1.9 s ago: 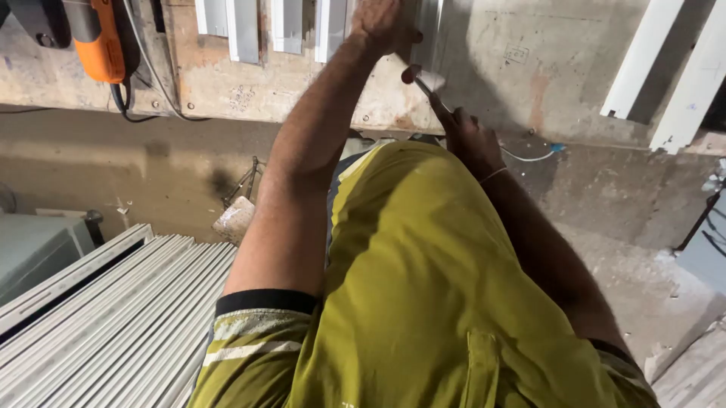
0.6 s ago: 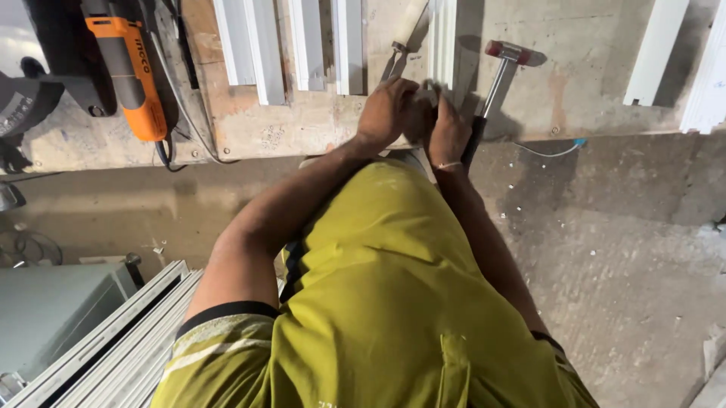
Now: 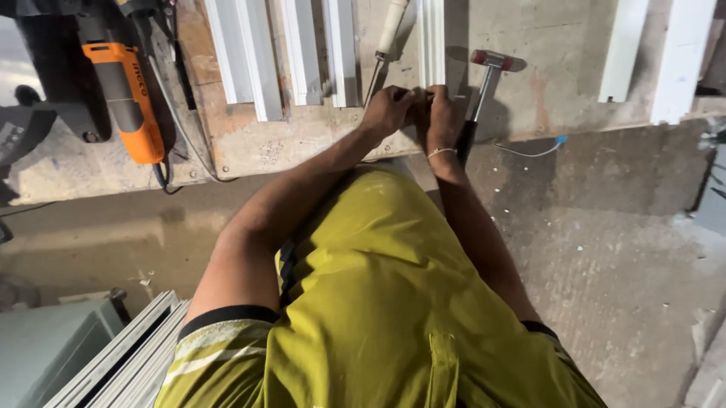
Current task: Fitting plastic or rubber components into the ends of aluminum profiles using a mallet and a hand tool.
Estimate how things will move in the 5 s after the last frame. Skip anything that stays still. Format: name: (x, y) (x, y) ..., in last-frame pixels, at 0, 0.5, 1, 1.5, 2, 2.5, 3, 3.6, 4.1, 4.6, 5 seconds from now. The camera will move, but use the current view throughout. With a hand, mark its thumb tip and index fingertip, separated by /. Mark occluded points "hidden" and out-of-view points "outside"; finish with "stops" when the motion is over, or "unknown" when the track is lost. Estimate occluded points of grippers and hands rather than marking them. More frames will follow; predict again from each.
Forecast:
red-faced mallet with metal shaft: (479, 104) (479, 104) (479, 104) (479, 104) (479, 104) (479, 104) (479, 104) (545, 105) (485, 124) (463, 133) (471, 173)
chisel with cream handle: (382, 51) (382, 51) (382, 51) (382, 51) (382, 51) (382, 51) (405, 50) (446, 62) (460, 81) (459, 92) (458, 95)
white grooved aluminum profile: (432, 45) (502, 47) (513, 55) (509, 49) (516, 48) (504, 53) (406, 47) stops
left hand: (415, 96)/(410, 105) (508, 89)/(520, 91) (517, 92)/(526, 108) (513, 89)/(516, 104) (520, 89)/(524, 101) (509, 96)/(508, 107) (420, 92)/(414, 86) (450, 71)/(444, 61) (456, 98)/(463, 72) (447, 104)/(486, 74) (454, 105)/(460, 92)
right hand: (417, 96)/(429, 89) (496, 127)/(488, 128) (516, 130)/(505, 134) (492, 139)/(488, 156) (533, 136)/(513, 138) (503, 129)/(502, 134) (453, 129)/(457, 121) (448, 138)/(468, 121) (444, 134)/(463, 118) (449, 135)/(461, 121) (505, 162)/(511, 143)

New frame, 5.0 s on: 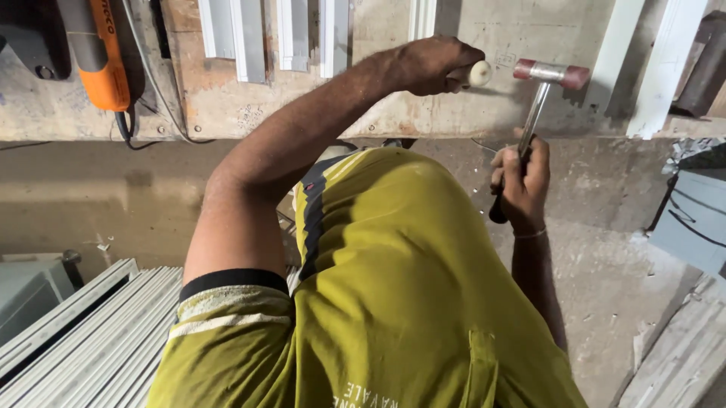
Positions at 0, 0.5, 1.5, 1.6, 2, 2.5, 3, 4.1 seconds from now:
red-faced mallet with metal shaft: (529, 130) (558, 138) (534, 141) (533, 139) (539, 137) (540, 136) (534, 132) (523, 110)
chisel with cream handle: (472, 75) (468, 75) (419, 49) (418, 49) (416, 52) (417, 53) (426, 63) (425, 39)
left hand: (462, 89)/(470, 75) (456, 92)/(466, 75) (431, 69)/(417, 35) (429, 70)/(411, 41) (429, 70)/(409, 41) (430, 68)/(412, 43) (436, 77)/(419, 54) (433, 50)/(415, 23)
right hand: (509, 151)/(518, 132) (536, 162)/(582, 133) (509, 156)/(546, 126) (508, 155)/(542, 129) (507, 156)/(542, 123) (507, 155)/(539, 125) (500, 154)/(531, 121) (487, 135)/(512, 106)

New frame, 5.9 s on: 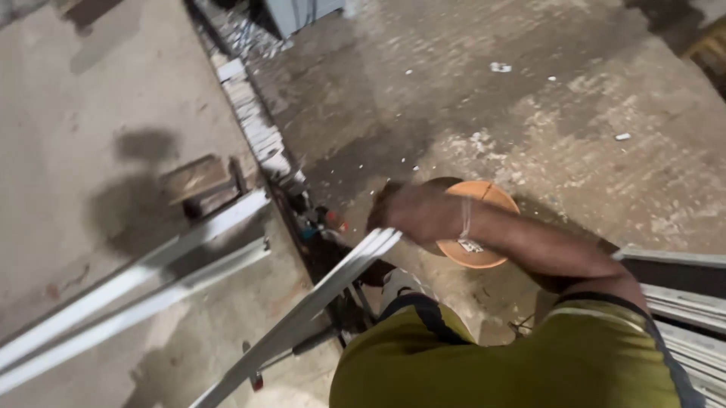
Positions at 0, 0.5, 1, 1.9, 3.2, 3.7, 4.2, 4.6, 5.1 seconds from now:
red-faced mallet with metal shaft: (293, 349) (293, 349) (293, 349) (363, 277) (347, 264) (344, 263) (379, 281) (370, 322) (388, 280)
chisel with cream handle: hidden outside outside (312, 389) (312, 356) (315, 343) (324, 350) (313, 348) (321, 373)
white grooved aluminum profile: (289, 326) (217, 255) (332, 311) outside stops
right hand: (391, 231)/(373, 231) (443, 203)/(451, 184) (395, 300)/(377, 258) (361, 273)/(352, 262) (377, 266)/(368, 259) (365, 271)/(349, 257) (402, 300)/(382, 288) (406, 322)/(378, 313) (408, 291)/(378, 272)

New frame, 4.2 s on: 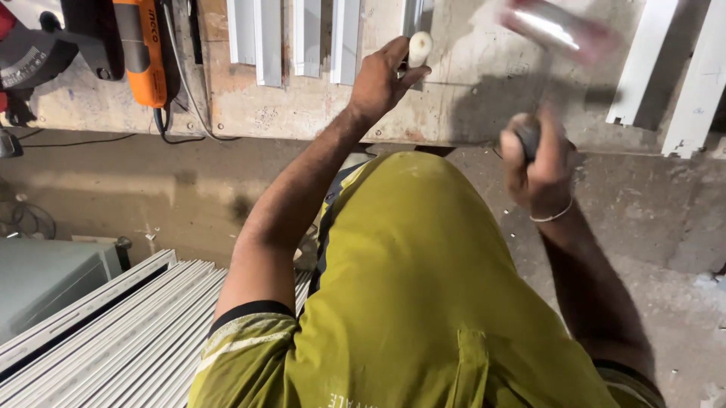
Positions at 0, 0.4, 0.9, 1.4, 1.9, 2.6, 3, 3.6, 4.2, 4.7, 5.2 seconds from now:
red-faced mallet with metal shaft: (540, 91) (485, 88) (501, 120) (498, 118) (526, 129) (461, 92) (437, 89) (437, 89) (439, 90) (487, 106) (503, 102)
chisel with cream handle: (416, 52) (412, 42) (405, 44) (404, 51) (412, 61) (414, 59) (414, 64) (383, 57) (415, 65) (430, 70) (428, 64)
left hand: (430, 71)/(412, 55) (425, 62)/(409, 53) (422, 62)/(408, 44) (420, 69)/(403, 52) (425, 78)/(410, 60) (426, 79)/(411, 60) (425, 85)/(410, 66) (398, 66)/(390, 50) (428, 84)/(417, 63) (439, 85)/(430, 54) (434, 82)/(418, 64)
right hand: (501, 128)/(519, 102) (475, 136)/(489, 99) (485, 147)/(503, 112) (482, 148)/(501, 112) (497, 147)/(511, 120) (464, 129)/(476, 101) (442, 112)/(448, 86) (443, 112)/(448, 86) (440, 113)/(446, 86) (492, 133)/(503, 108) (486, 139)/(500, 116)

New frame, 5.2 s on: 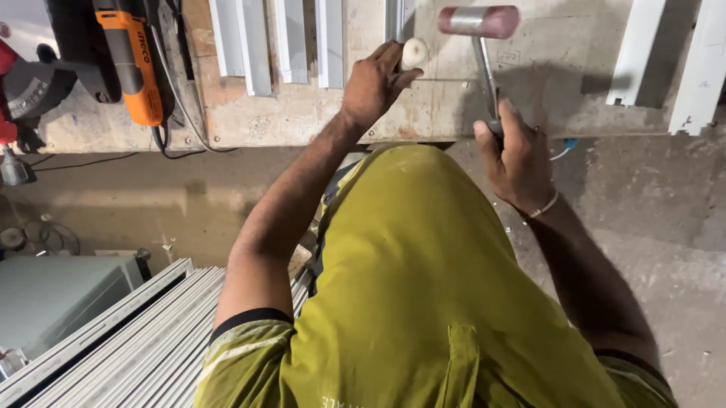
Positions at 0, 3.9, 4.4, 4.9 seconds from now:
red-faced mallet with metal shaft: (489, 88) (435, 95) (451, 103) (451, 103)
chisel with cream handle: (412, 56) hidden hidden (389, 22)
white grooved aluminum profile: (395, 20) (395, 20) (424, 24) (453, 27)
right hand: (475, 128)/(489, 103) (425, 125)/(443, 102) (409, 62)/(419, 50) (462, 68)/(457, 65)

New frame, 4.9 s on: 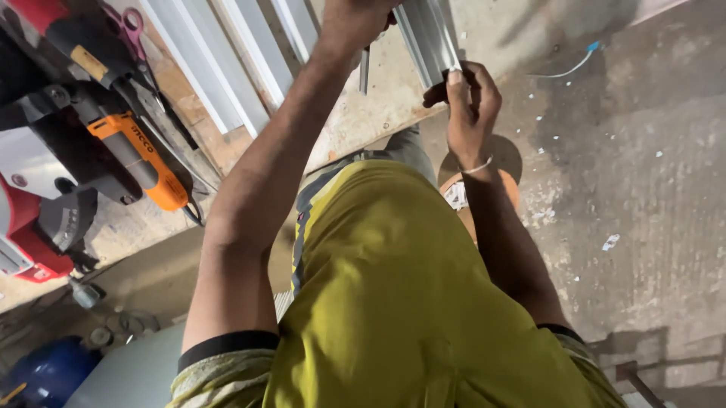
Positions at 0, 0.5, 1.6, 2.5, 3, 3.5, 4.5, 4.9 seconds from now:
red-faced mallet with metal shaft: (451, 116) (451, 116) (451, 116) (451, 68) (451, 46) (452, 57) (452, 48) (454, 49)
chisel with cream handle: (365, 51) (381, 20) (390, 27) (391, 17) (342, 27) (352, 82) (360, 89) (370, 90)
white grooved aluminum profile: (429, 40) (442, 28) (428, 32) (432, 24) (378, 41) stops
left hand: outside outside outside outside (336, 2)/(347, 4) (376, 76)/(356, 68) (382, 80)/(360, 77) (389, 78)/(364, 75)
right hand: (451, 77)/(444, 74) (479, 84)/(479, 80) (458, 110)/(467, 93) (461, 78)/(450, 77) (449, 84)/(459, 62) (443, 80)/(453, 47) (444, 83)/(457, 51) (444, 82)/(458, 49)

